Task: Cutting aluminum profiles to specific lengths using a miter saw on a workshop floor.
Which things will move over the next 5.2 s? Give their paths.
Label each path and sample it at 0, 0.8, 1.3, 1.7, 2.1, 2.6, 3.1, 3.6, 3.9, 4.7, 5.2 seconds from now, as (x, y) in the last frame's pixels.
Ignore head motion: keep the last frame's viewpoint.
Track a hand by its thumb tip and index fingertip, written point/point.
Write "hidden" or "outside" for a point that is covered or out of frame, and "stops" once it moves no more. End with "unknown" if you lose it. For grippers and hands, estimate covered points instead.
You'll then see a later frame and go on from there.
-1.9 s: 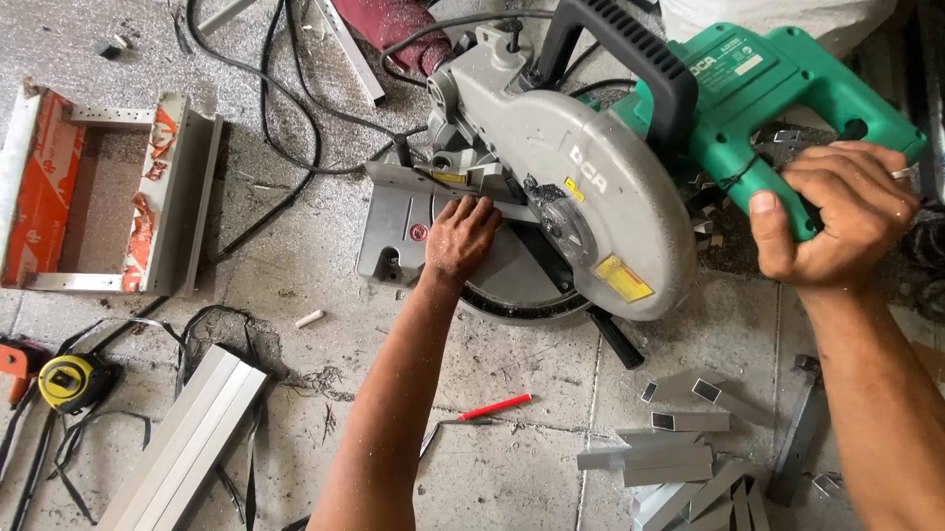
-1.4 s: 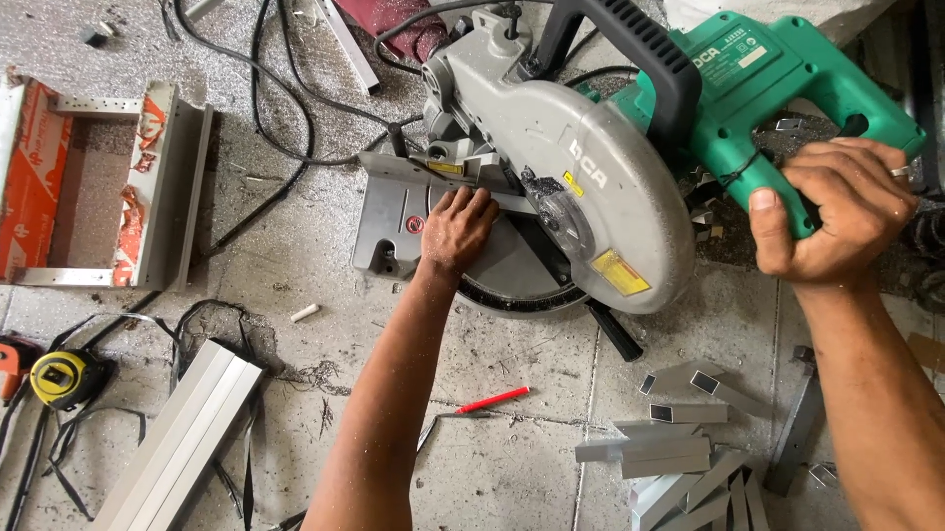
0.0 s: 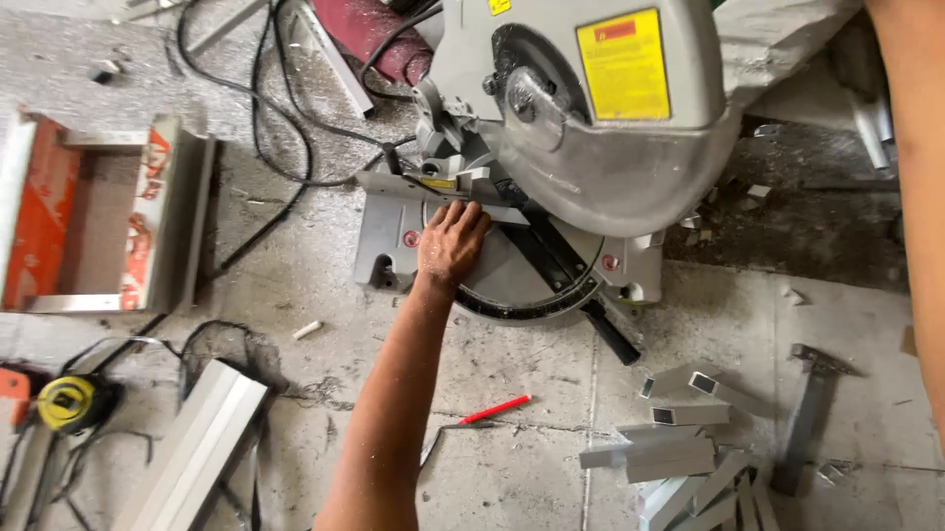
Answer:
short aluminum tube piece: (484, 212) (482, 215) (480, 216) (480, 234) (613, 395) (679, 408) (673, 424) (668, 441) stops
long aluminum square tube: (165, 450) (165, 450) (165, 450) (165, 450) (165, 450) (165, 450) (165, 450) (165, 450) (165, 450) (99, 528) (106, 523)
small aluminum offcut: (644, 240) (681, 236) hidden hidden hidden hidden hidden hidden hidden hidden hidden
left hand: (488, 219)/(480, 229) (492, 224)/(480, 234) (486, 227)/(484, 219) (475, 260)/(484, 244) (625, 417)/(624, 417) (688, 414)/(685, 408) (725, 466)/(708, 409) (268, 437)/(271, 439) (112, 526)/(90, 497) (134, 511)/(119, 489) (130, 516)/(136, 494)

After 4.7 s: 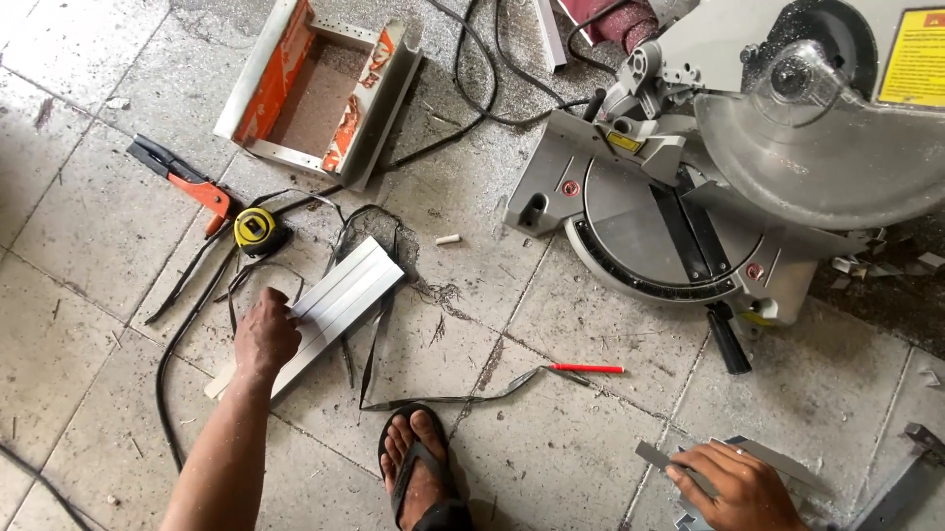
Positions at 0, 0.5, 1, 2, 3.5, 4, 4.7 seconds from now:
long aluminum square tube: (292, 313) (298, 311) (299, 316) (302, 322) (348, 129) (341, 136) (578, 156)
left hand: (289, 323)/(283, 303) (286, 326)/(292, 312) (293, 322)/(295, 317) (315, 322)/(304, 317) (402, 178)/(389, 159) (391, 181)/(393, 172) (579, 166)/(625, 169)
right hand: (672, 473)/(676, 465) (680, 471)/(679, 463) (676, 464)/(676, 460) (684, 463)/(683, 456) (701, 483)/(695, 475) (701, 483)/(695, 474) outside

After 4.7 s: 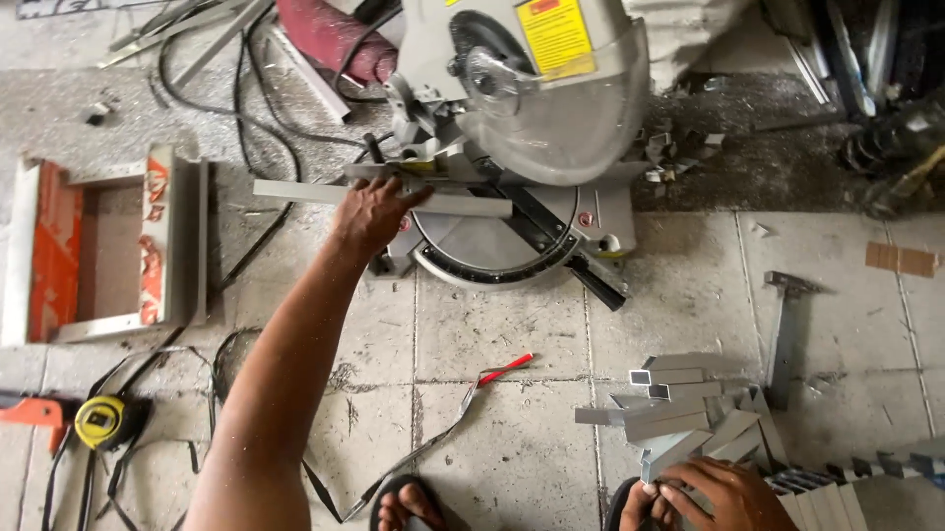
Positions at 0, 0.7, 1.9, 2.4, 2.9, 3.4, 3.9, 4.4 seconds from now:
green and grey miter saw head: (539, 66) (539, 66) (539, 66) (551, 87) (561, 105) (570, 120) (556, 128) (552, 131)
left hand: (393, 204)/(434, 188) (396, 222)/(422, 184) (415, 202)/(422, 170) (419, 203)/(419, 177) (415, 208)/(423, 171) (406, 204)/(421, 173) (414, 208)/(418, 173) (412, 208)/(419, 171)
right hand: (669, 486)/(661, 478) (655, 474)/(652, 465) (757, 330)/(743, 322) unknown

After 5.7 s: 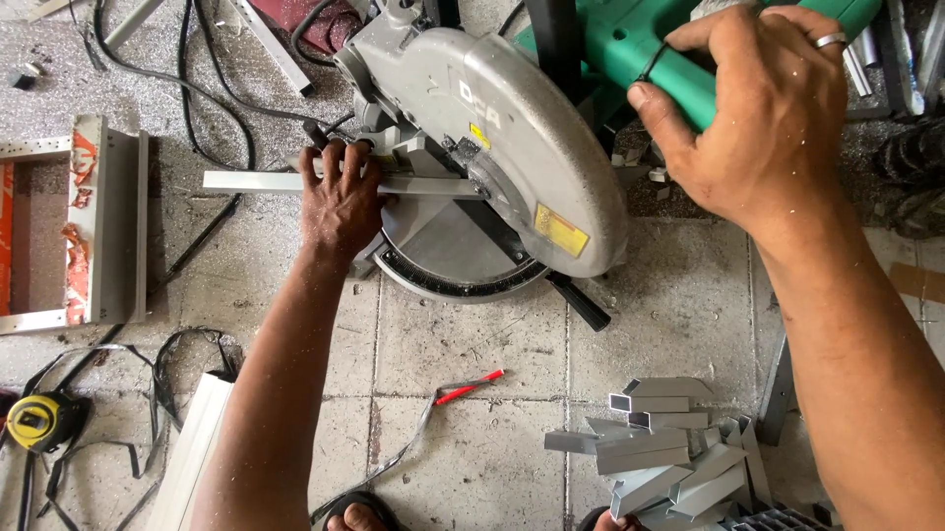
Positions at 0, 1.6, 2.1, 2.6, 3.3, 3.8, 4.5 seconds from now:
green and grey miter saw head: (534, 130) hidden hidden (543, 103) (546, 126) stops
left hand: (377, 194)/(377, 158) (404, 202)/(392, 177) (400, 201)/(392, 181) (401, 202)/(400, 155) (398, 204)/(398, 157) stops

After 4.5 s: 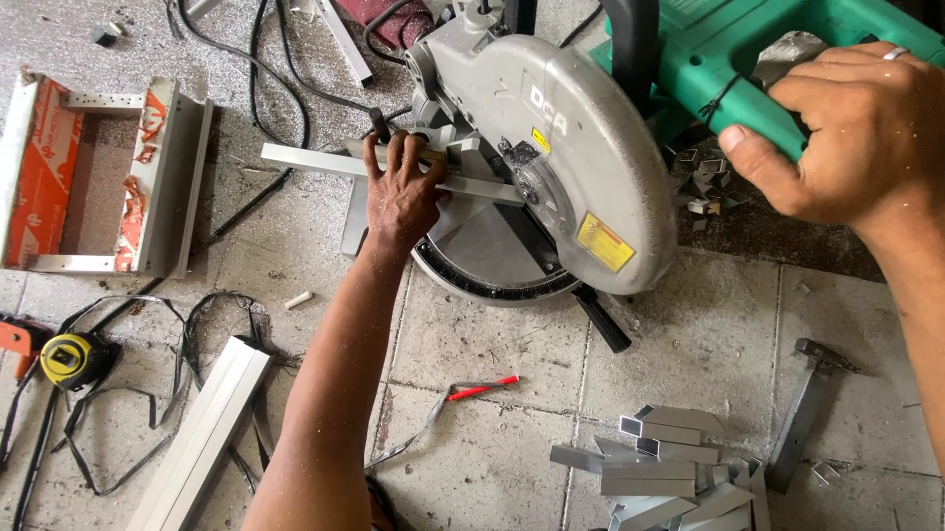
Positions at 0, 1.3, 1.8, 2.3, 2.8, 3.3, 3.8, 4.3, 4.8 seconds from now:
right hand: (733, 125)/(790, 134) (731, 128)/(794, 139) (730, 134)/(788, 143) (729, 140)/(786, 151) (727, 149)/(781, 159) (725, 151)/(778, 165) (721, 158)/(776, 177) (721, 165)/(769, 183) (718, 169)/(766, 190)

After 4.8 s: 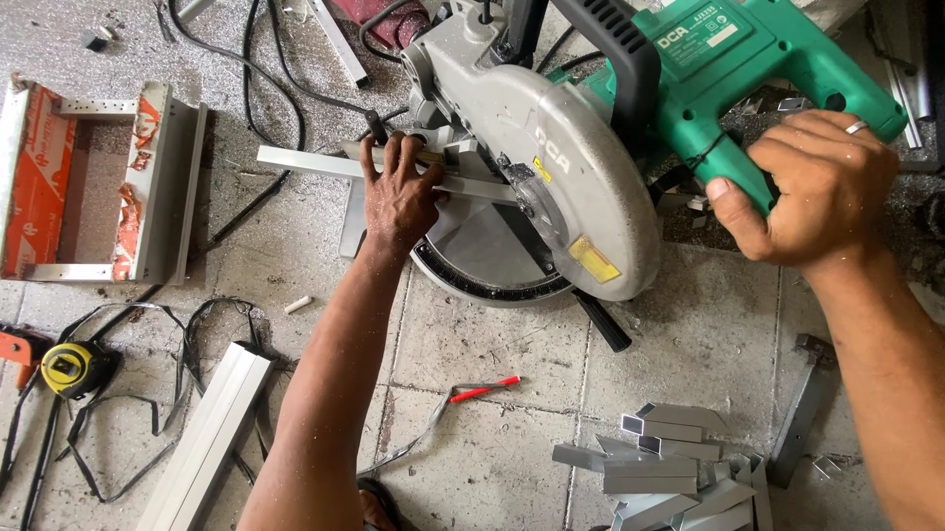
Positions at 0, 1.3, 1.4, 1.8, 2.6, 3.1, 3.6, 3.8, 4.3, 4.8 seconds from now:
green and grey miter saw head: (591, 168) (583, 77) stops
long aluminum square tube: (390, 173) (392, 170) (391, 173) (391, 170) (390, 176) (389, 175) (392, 176) (391, 177) (375, 192) (410, 203)
left hand: (430, 198)/(445, 162) (443, 198)/(437, 177) (442, 198)/(435, 180) (439, 195)/(433, 183) (434, 207)/(438, 178) (415, 229)/(415, 195) (386, 216)/(414, 186) (387, 208)/(419, 185) (403, 217)/(410, 185) (412, 231)/(446, 216)

